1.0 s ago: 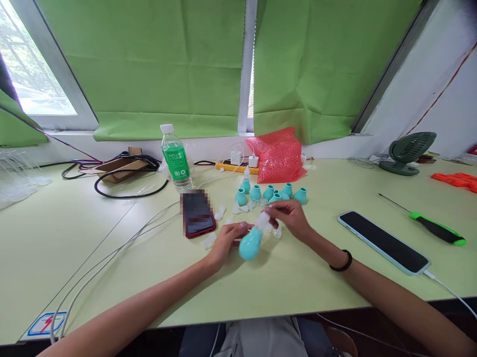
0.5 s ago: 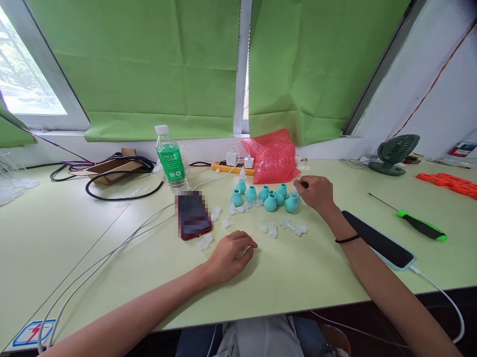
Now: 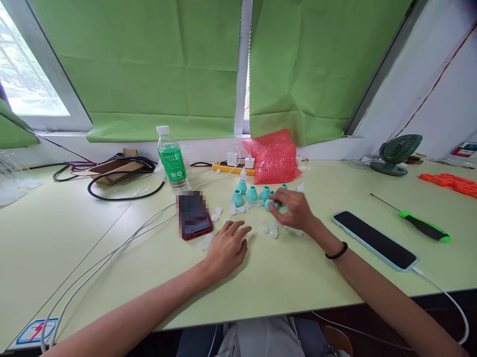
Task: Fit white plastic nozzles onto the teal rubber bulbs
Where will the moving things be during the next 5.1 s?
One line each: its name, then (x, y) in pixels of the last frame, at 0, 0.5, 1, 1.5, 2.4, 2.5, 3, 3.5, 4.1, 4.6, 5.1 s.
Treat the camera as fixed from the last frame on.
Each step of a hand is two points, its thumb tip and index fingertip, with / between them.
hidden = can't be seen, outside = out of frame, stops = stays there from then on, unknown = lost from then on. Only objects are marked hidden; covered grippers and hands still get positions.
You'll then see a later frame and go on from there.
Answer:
white plastic nozzle: (274, 231) (263, 222) (249, 222) (247, 223) (249, 227) (250, 227) (251, 225) (250, 223) (253, 223) (250, 228) (247, 233)
left hand: (246, 242)/(254, 232) (248, 242)/(253, 246) (244, 227)/(243, 223) (242, 225)/(243, 219) (243, 226)/(246, 221) (243, 227)/(247, 221) (243, 229)/(251, 218) (242, 228)/(249, 223) (244, 234)/(252, 224) stops
right hand: (274, 204)/(271, 201) (262, 228)/(253, 223) (255, 225)/(249, 214) (252, 220)/(252, 223) (253, 225)/(246, 226) (254, 226)/(247, 226) (254, 226)/(247, 224) (253, 225)/(248, 225) (255, 224)/(249, 223) (254, 230)/(247, 222) (251, 232)/(244, 224)

